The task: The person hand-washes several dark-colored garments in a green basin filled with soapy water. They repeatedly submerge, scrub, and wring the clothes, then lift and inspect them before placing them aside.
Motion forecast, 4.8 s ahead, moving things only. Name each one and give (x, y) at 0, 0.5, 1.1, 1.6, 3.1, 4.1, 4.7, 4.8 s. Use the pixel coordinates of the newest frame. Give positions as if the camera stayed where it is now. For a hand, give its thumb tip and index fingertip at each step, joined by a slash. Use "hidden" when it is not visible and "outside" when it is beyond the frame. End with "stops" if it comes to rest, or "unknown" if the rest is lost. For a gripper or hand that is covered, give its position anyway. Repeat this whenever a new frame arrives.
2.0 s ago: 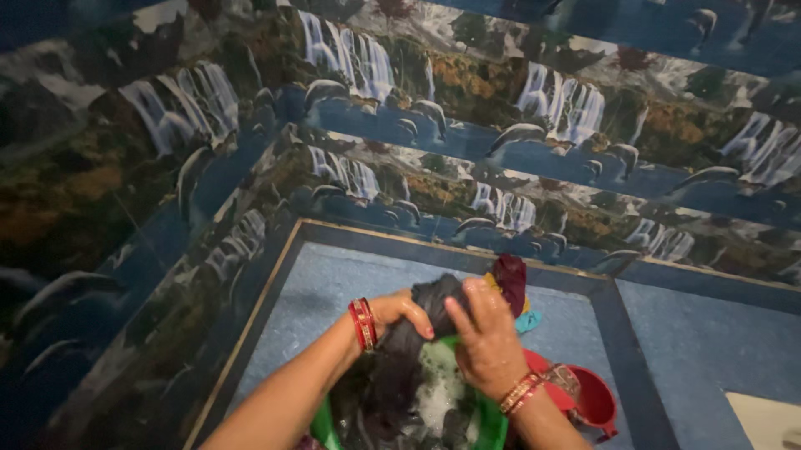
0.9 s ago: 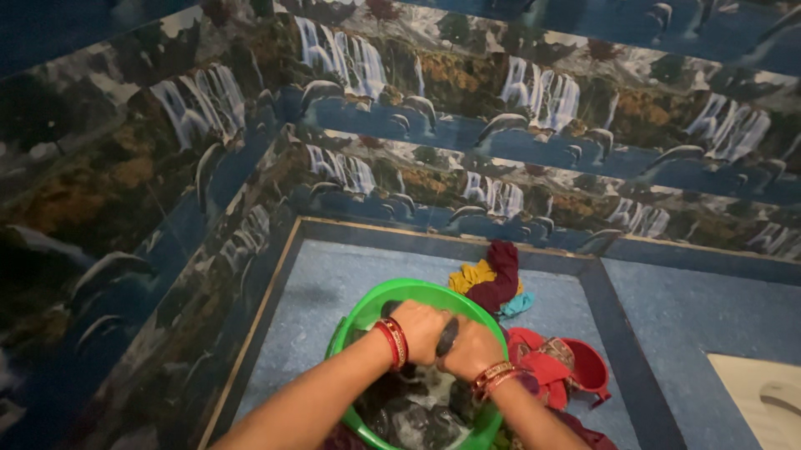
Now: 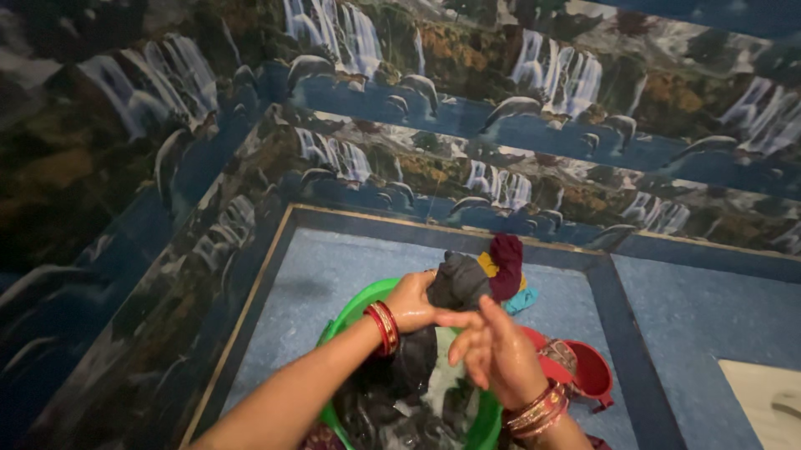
dark gray garment: (438, 306) (416, 364) (445, 354) (441, 309) (422, 255) (423, 266) (405, 281) (408, 276)
left hand: (455, 315)/(458, 283) (429, 379)/(439, 360) (427, 349)/(464, 315) (463, 277)/(447, 239) (461, 291)/(470, 278) (477, 302)/(473, 285) (450, 295)/(423, 304) (447, 280)/(435, 281)
right hand: (482, 298)/(435, 320) (449, 365)/(437, 313) (433, 385)/(442, 370) (447, 317)/(425, 318) (507, 278)/(487, 266) (498, 283)/(476, 274) (459, 312)/(440, 309) (452, 303)/(435, 301)

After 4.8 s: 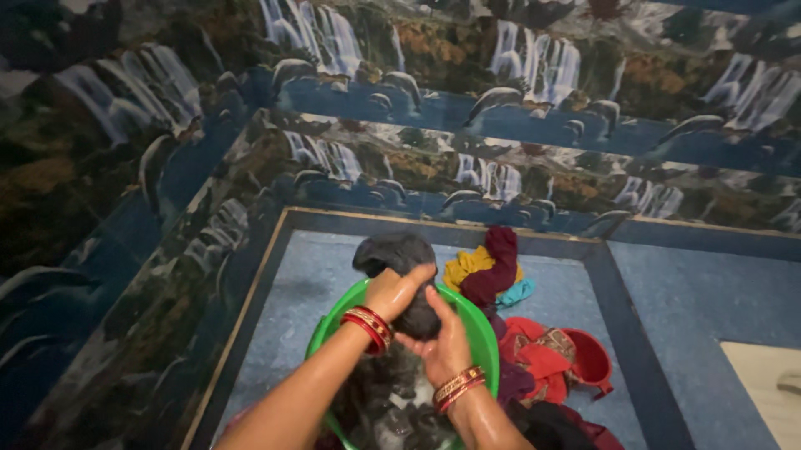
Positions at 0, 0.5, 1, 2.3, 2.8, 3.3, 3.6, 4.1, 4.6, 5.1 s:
dark gray garment: (403, 273) (459, 253) stops
black-gray garment: (388, 406) (388, 406) (388, 406) (401, 384) (379, 393) (392, 393) (387, 386) (414, 376) (414, 353) (392, 323)
left hand: (427, 268)/(420, 271) (414, 243)/(411, 257) (372, 310)/(372, 310) (377, 378)/(395, 349) (383, 370)/(388, 355) (377, 374)/(375, 368) (423, 320)/(417, 316) (435, 310)/(429, 308) (433, 268)/(433, 270) (350, 232)/(359, 235)
right hand: (433, 291)/(419, 290) (514, 240)/(494, 238) (419, 316)/(424, 306) (402, 424)/(415, 421) (397, 380)/(405, 383) (406, 380)/(417, 377) (394, 383)/(405, 375) (439, 365)/(439, 353) (420, 351)/(427, 325) (443, 318)/(448, 303)

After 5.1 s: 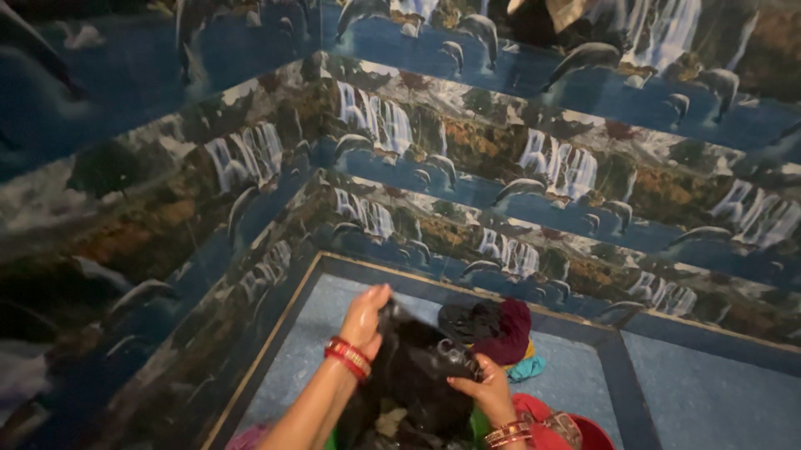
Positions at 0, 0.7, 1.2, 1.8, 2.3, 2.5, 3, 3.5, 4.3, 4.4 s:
black-gray garment: (413, 375) (422, 391) (424, 423) (420, 443) (413, 445) (432, 443) (437, 401) (411, 400) (401, 438) (404, 437)
left hand: (385, 290)/(391, 294) (397, 353)/(402, 343) (434, 377)/(439, 374) (427, 364)/(435, 372) (428, 352)/(438, 366) (438, 363)/(440, 383) (451, 364)/(450, 355) (389, 336)/(398, 345) (403, 345)/(412, 361) (405, 342)/(413, 356)
right hand: (453, 382)/(458, 368) (485, 375)/(486, 369) (461, 358)/(456, 356) (415, 367)/(419, 377) (408, 381)/(413, 391) (454, 353)/(451, 364) (449, 354)/(466, 324) (460, 360)/(443, 351) (406, 368)/(412, 381) (412, 369)/(414, 373)

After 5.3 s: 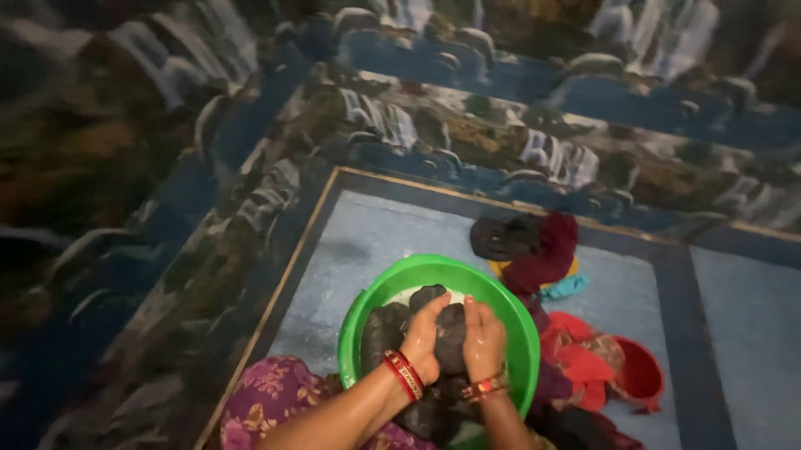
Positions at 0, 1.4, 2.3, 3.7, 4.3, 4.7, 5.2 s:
black-gray garment: (448, 350) (489, 321) (463, 344) (446, 354) (475, 350) (492, 357) (481, 306)
left hand: (446, 295)/(456, 306) (404, 272)/(395, 261) (408, 280)/(406, 261) (436, 285)/(433, 286) (487, 379)/(473, 326) (450, 317)/(454, 310) (405, 270)/(412, 267)
right hand: (471, 302)/(469, 310) (563, 350)/(616, 309) (562, 326)/(546, 297) (487, 350)/(505, 330) (544, 316)/(530, 319) (600, 315)/(585, 316) (589, 319)/(593, 314)

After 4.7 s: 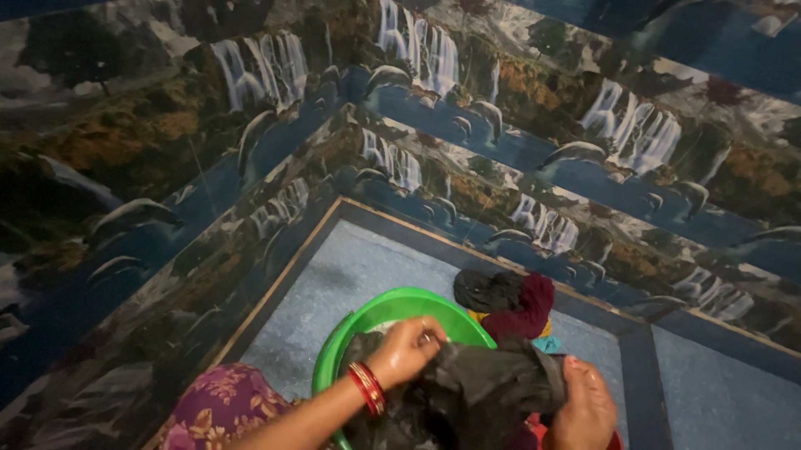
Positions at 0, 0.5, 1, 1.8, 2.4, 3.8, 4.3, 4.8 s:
black-gray garment: (469, 387) (467, 335) (455, 365) (420, 408) (389, 416) (423, 410) (421, 400) (416, 396)
left hand: (434, 345)/(439, 339) (403, 291)/(410, 289) (387, 323)/(402, 323) (396, 368)/(417, 339) (415, 388)/(425, 358) (417, 386)/(429, 358) (429, 359)/(441, 354) (434, 334)/(432, 346)
right hand: (571, 358)/(558, 358) (561, 360)/(565, 358) (549, 367)/(555, 366) (473, 390)/(476, 367) (407, 395)/(426, 383) (459, 386)/(463, 376) (479, 391)/(491, 391) (457, 342)/(461, 335)

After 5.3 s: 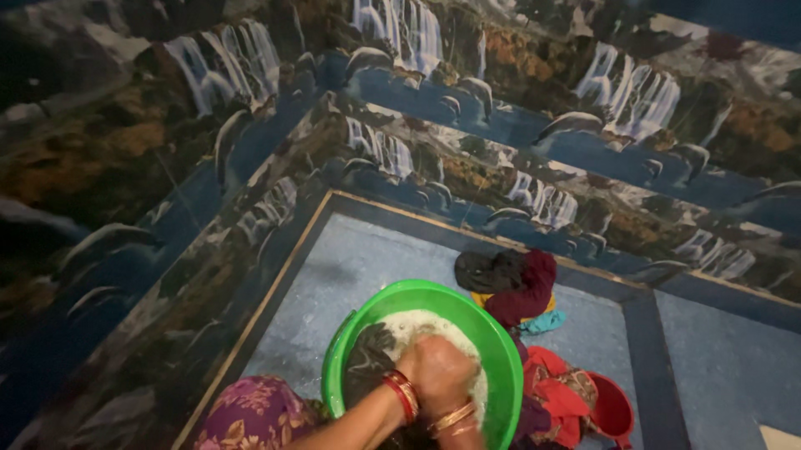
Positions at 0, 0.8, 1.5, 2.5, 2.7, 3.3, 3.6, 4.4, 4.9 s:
black-gray garment: (403, 406) (421, 407) (449, 396) (432, 392) (421, 394) (438, 394) (446, 385) (412, 387) (427, 399)
left hand: (436, 353)/(447, 363) (435, 360)/(440, 356) (438, 364)/(431, 361) (424, 333)/(425, 326) (433, 343)/(432, 344) (433, 376)/(433, 364) (402, 344)/(414, 333) (371, 360)/(367, 353) (430, 372)/(437, 369)
right hand: (433, 336)/(435, 346) (452, 343)/(449, 349) (496, 349)/(490, 331) (477, 365)/(482, 338) (436, 378)/(454, 338) (479, 357)/(468, 351) (518, 348)/(510, 340) (456, 417)/(453, 406) (469, 403)/(474, 389)

